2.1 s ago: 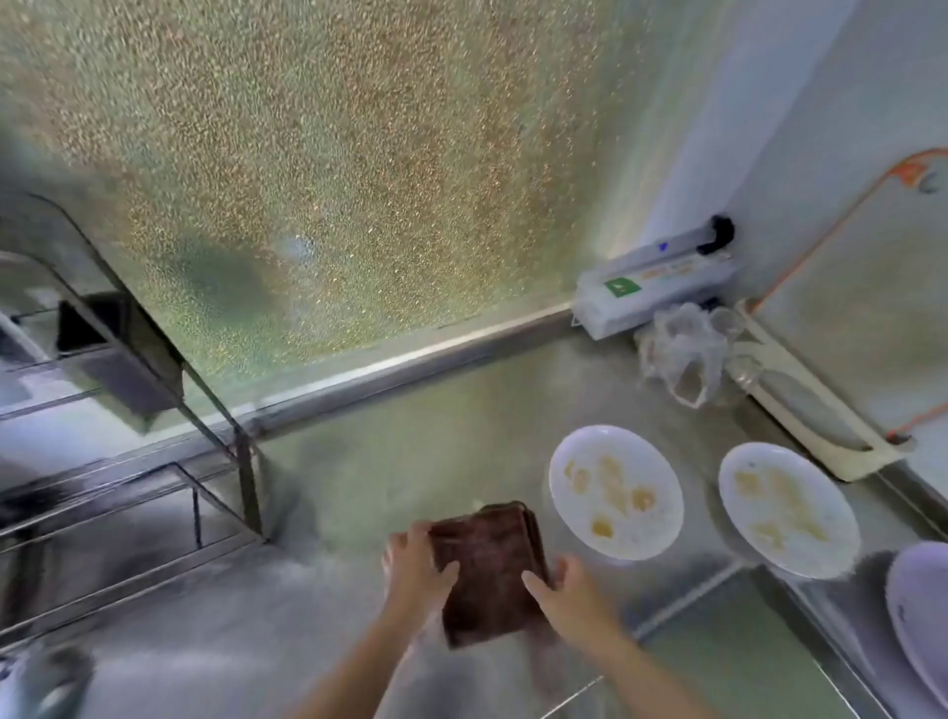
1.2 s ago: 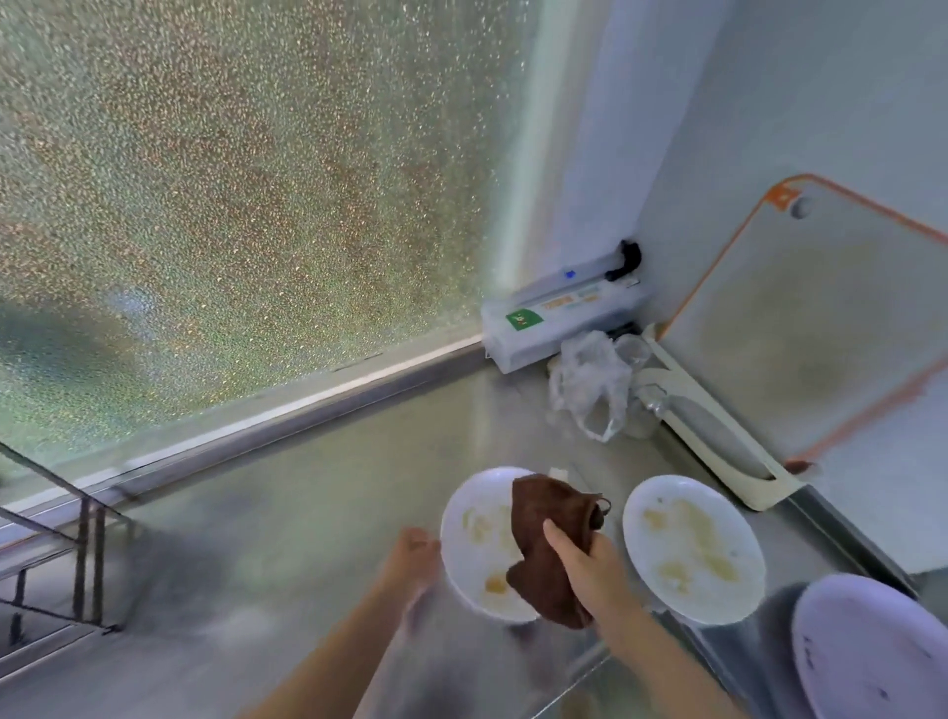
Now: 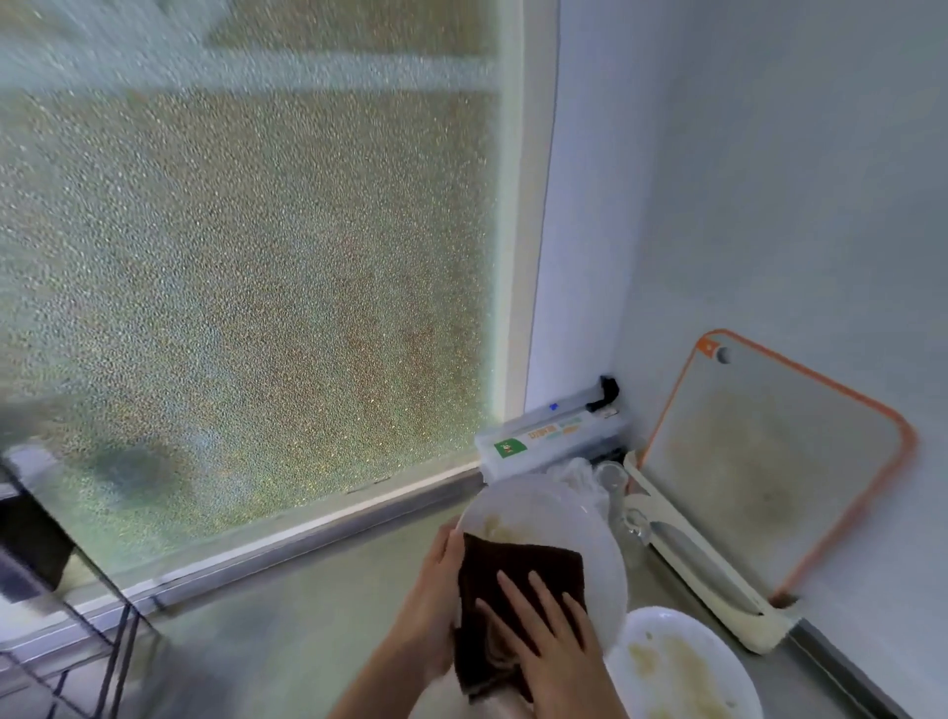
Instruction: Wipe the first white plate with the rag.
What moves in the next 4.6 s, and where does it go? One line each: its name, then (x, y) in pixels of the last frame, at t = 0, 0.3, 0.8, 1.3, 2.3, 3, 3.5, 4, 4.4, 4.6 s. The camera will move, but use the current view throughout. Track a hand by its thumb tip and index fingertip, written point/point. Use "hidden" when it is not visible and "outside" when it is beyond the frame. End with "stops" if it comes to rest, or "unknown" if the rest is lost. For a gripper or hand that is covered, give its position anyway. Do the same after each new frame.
brown rag: (515, 605) (530, 504) (507, 501) (595, 492) (654, 511) (664, 511) (536, 704) outside outside outside
white plate: (539, 563) (549, 546) (544, 509) (558, 516) (626, 552) (626, 583) (524, 624) (482, 655) (481, 663) (477, 665)
left hand: (465, 529)/(490, 522) (471, 502)/(491, 465) (452, 444)/(489, 431) (471, 427)/(506, 418) (529, 449)/(565, 439) (545, 481)/(572, 473) (460, 533)/(485, 535) (438, 595)/(453, 592) (432, 610)/(438, 618) (428, 624)/(428, 630)
right hand: (497, 661)/(483, 577) (525, 561)/(504, 485) (474, 539)/(454, 467) (625, 564)/(572, 486) (613, 549)/(629, 481) (674, 561)/(658, 497) outside (662, 697)/(633, 672) (701, 714)/(684, 683) outside/(712, 688)

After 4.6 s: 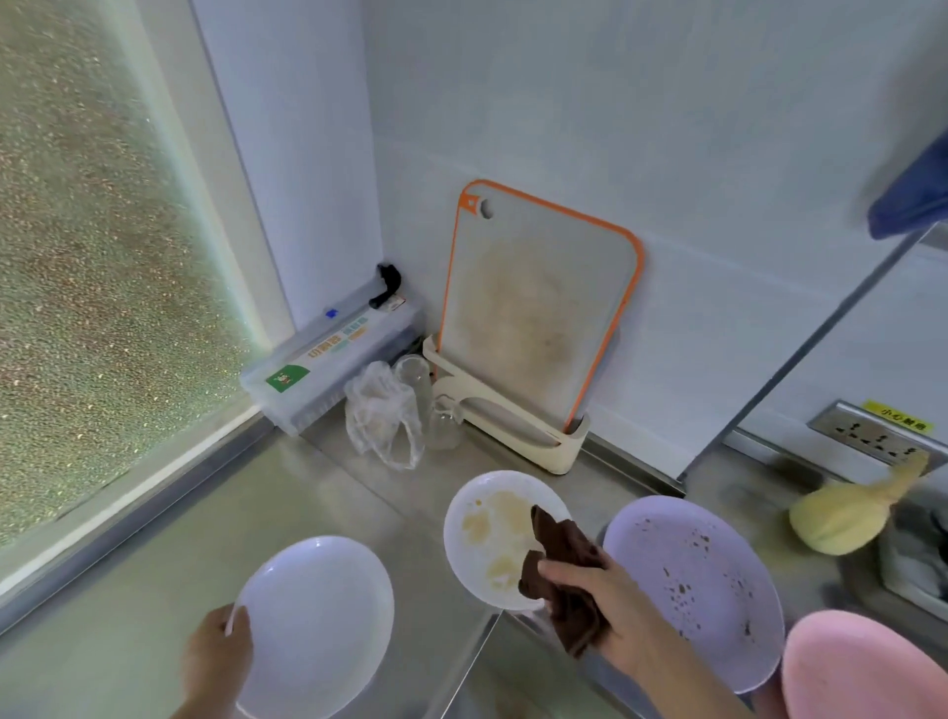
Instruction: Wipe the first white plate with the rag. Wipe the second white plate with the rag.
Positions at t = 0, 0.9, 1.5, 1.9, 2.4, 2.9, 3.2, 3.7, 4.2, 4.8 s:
brown rag: (566, 581) (610, 553) (557, 432) (529, 449) (652, 424) (709, 408) (638, 432) (679, 612) (700, 553) (741, 459)
white plate: (311, 630) (318, 590) stops
white plate: (508, 541) (513, 536) (558, 532) (605, 513) (680, 504) (674, 496) (689, 489) (680, 520) (661, 491) (633, 494)
left hand: (241, 617)/(247, 621) (451, 525)/(461, 525) (450, 462)/(479, 440) (473, 427)/(513, 410) (549, 407)/(588, 379) (530, 403)/(574, 369) (560, 387)/(598, 366) (514, 379)/(575, 380) (526, 381)/(565, 372) (517, 359)/(569, 362)
right hand: (537, 572)/(533, 535) (603, 562)/(599, 527) (535, 448)/(556, 419) (493, 498)/(500, 411) (656, 408)/(629, 411) (689, 443)/(703, 377) (604, 477)/(606, 389) (751, 661)/(644, 638) (753, 628)/(681, 544) (797, 495)/(732, 467)

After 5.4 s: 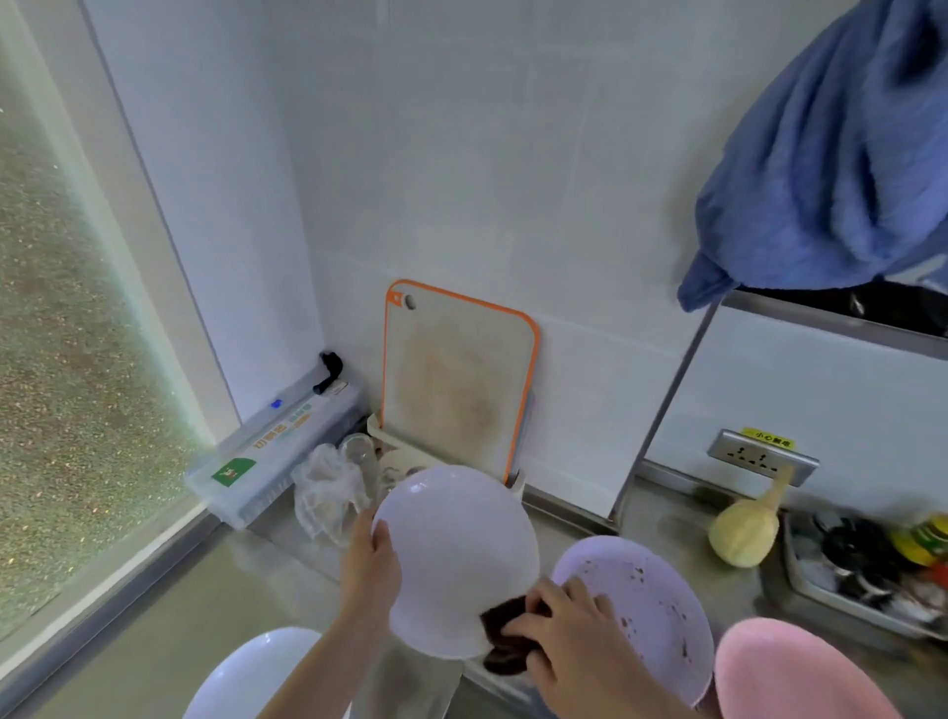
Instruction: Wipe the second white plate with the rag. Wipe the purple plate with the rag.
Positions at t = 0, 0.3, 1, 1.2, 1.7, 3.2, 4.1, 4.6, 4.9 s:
brown rag: (511, 632) (590, 605) (702, 619) (717, 619) (756, 661) (701, 459) (784, 445) (738, 521) (722, 484)
white plate: (456, 562) (450, 595) (452, 609) (463, 599) stops
purple plate: (634, 623) (634, 623) (634, 623) (634, 623) (652, 614) (860, 556) (893, 568) (871, 585) (881, 591)
left hand: (378, 521)/(384, 496) (389, 569)/(394, 557) (415, 604)/(390, 596) (480, 598)/(470, 575) (567, 622)/(572, 629) (668, 441)/(704, 431) (708, 435)/(735, 436) (698, 448)/(728, 452) (703, 448)/(740, 450)
right hand: (527, 667)/(504, 652) (600, 627)/(577, 590) (703, 622)/(687, 585) (727, 623)/(710, 589) (751, 621)/(734, 635) (713, 499)/(693, 447) (771, 480)/(769, 431) (729, 550)/(708, 500) (740, 519)/(705, 475)

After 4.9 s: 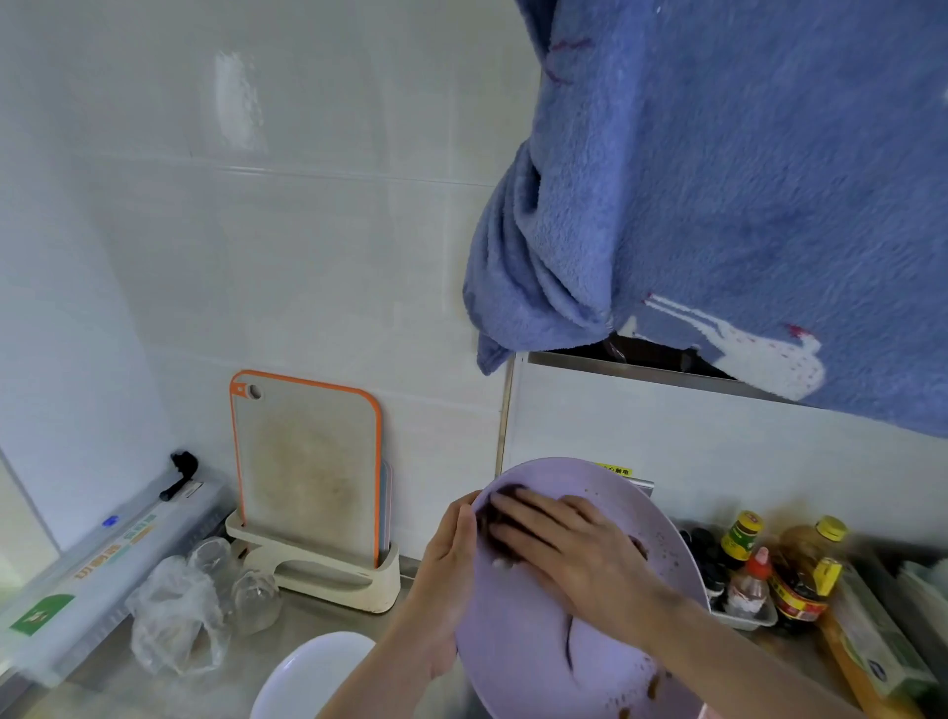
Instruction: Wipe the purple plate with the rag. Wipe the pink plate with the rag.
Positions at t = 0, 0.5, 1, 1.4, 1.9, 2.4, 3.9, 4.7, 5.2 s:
brown rag: (511, 528) (559, 509) (582, 670) (562, 645) (642, 495) (557, 662) (577, 674) outside outside
purple plate: (582, 602) (597, 616) (563, 579) (568, 562) (592, 585) (542, 569) (499, 655) (487, 675) (485, 684)
left hand: (474, 499)/(508, 496) (499, 496)/(514, 485) (480, 517)/(485, 489) (483, 510)/(488, 484) (502, 516)/(516, 488) (456, 517)/(478, 496) (449, 626)/(450, 621) (455, 668)/(433, 681) outside
right hand: (529, 557)/(494, 522) (556, 551)/(536, 489) (578, 694)/(542, 681) (532, 700)/(508, 629) (640, 509)/(626, 480) (555, 695)/(548, 659) outside/(577, 699) outside (763, 709)/(739, 718)

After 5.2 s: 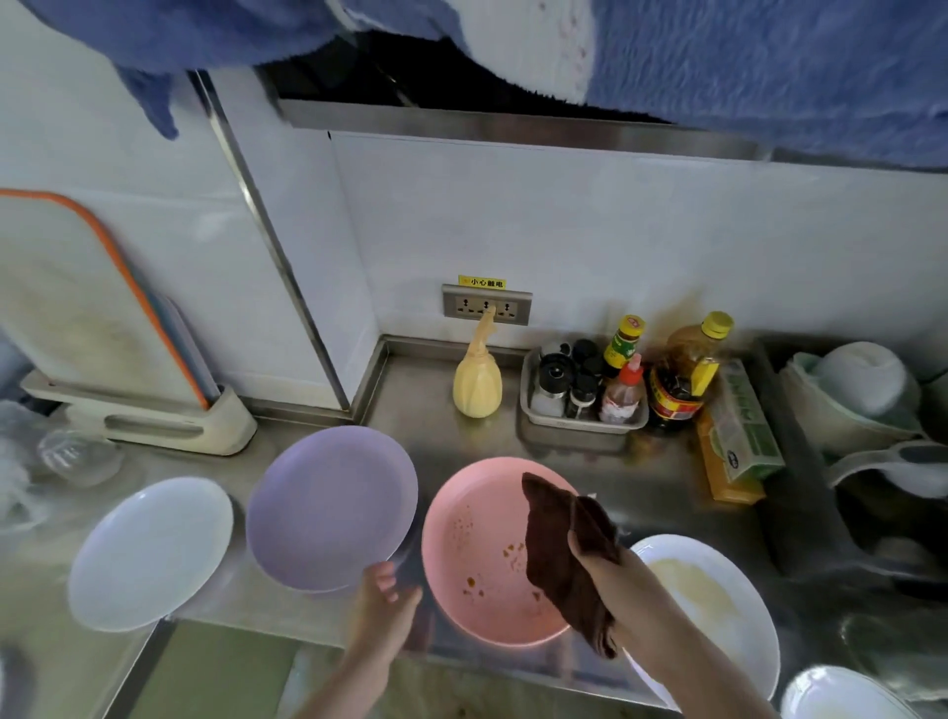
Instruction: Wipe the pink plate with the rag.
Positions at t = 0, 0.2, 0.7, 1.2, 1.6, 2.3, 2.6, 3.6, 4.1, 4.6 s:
brown rag: (569, 557) (589, 568) (570, 581) (429, 492) (430, 507) (509, 406) (358, 492) (489, 566) (525, 480) (394, 425)
pink plate: (507, 551) (505, 550) (499, 555) (471, 545) (467, 549) (477, 519) (469, 487) (451, 452) (430, 408) (493, 479)
left hand: (418, 589)/(396, 568) (462, 580)/(437, 580) (424, 529)/(436, 529) (353, 465)/(386, 471) (323, 446)/(379, 450) (313, 396)/(379, 400) (288, 379)/(377, 420) (281, 322)/(341, 338) (243, 306)/(317, 314) (329, 316)/(405, 354)
right hand: (561, 522)/(542, 528) (588, 548)/(587, 533) (585, 498)/(576, 504) (415, 501)/(446, 478) (371, 584)/(381, 492) (434, 416)/(470, 361) (268, 555)/(280, 488) (431, 675)/(453, 595) (503, 548)/(498, 507) (381, 437)/(364, 399)

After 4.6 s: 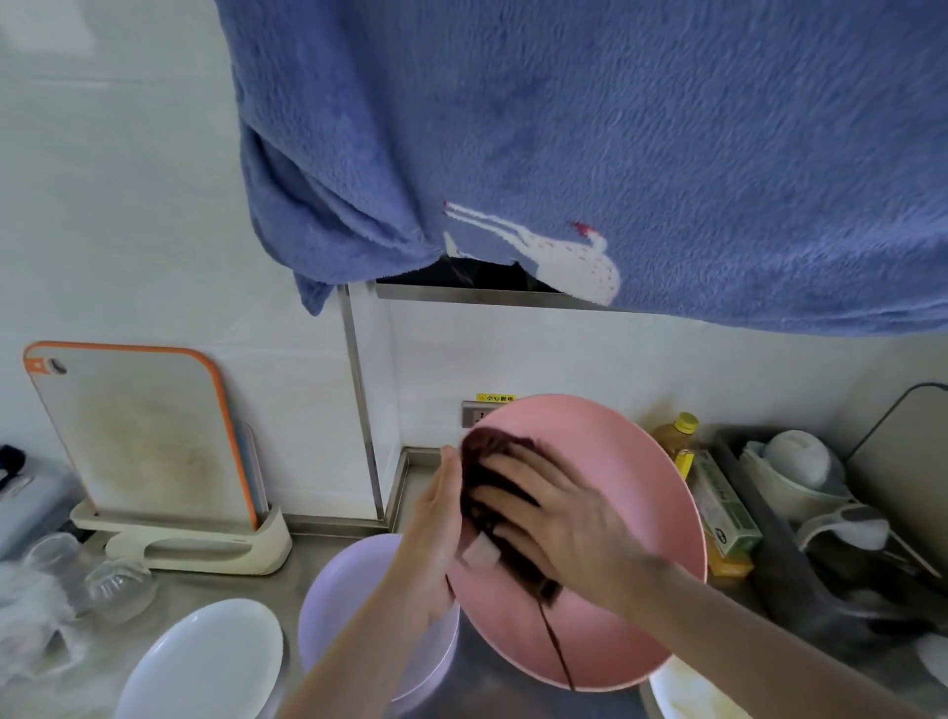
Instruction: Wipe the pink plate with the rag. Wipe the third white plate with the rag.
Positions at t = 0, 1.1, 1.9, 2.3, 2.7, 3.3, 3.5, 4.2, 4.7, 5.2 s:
brown rag: (504, 507) (658, 685) (812, 715) (813, 712) outside (853, 715) (837, 624) (695, 577) (737, 638) (796, 643)
pink plate: (575, 543) (539, 618) (538, 628) (540, 644) stops
white plate: (696, 694) (696, 694) (696, 694) (696, 694) (696, 694) (726, 696) (743, 678) (745, 614) (771, 606) (759, 595)
left hand: (466, 433)/(499, 456) (477, 597)/(478, 579) (511, 629)/(481, 622) (528, 704)/(506, 707) outside (661, 682)/(661, 688) (657, 624)/(663, 615) (629, 540)/(668, 542) (653, 522)/(675, 533) (638, 515)/(663, 536)
right hand: (497, 516)/(477, 490) (665, 698)/(637, 663) (838, 718)/(800, 686) (820, 709)/(801, 677) (821, 698)/(827, 689) (839, 679)/(842, 676) (839, 612)/(838, 595) (681, 613)/(668, 545) (728, 683)/(692, 618) (793, 696)/(783, 687)

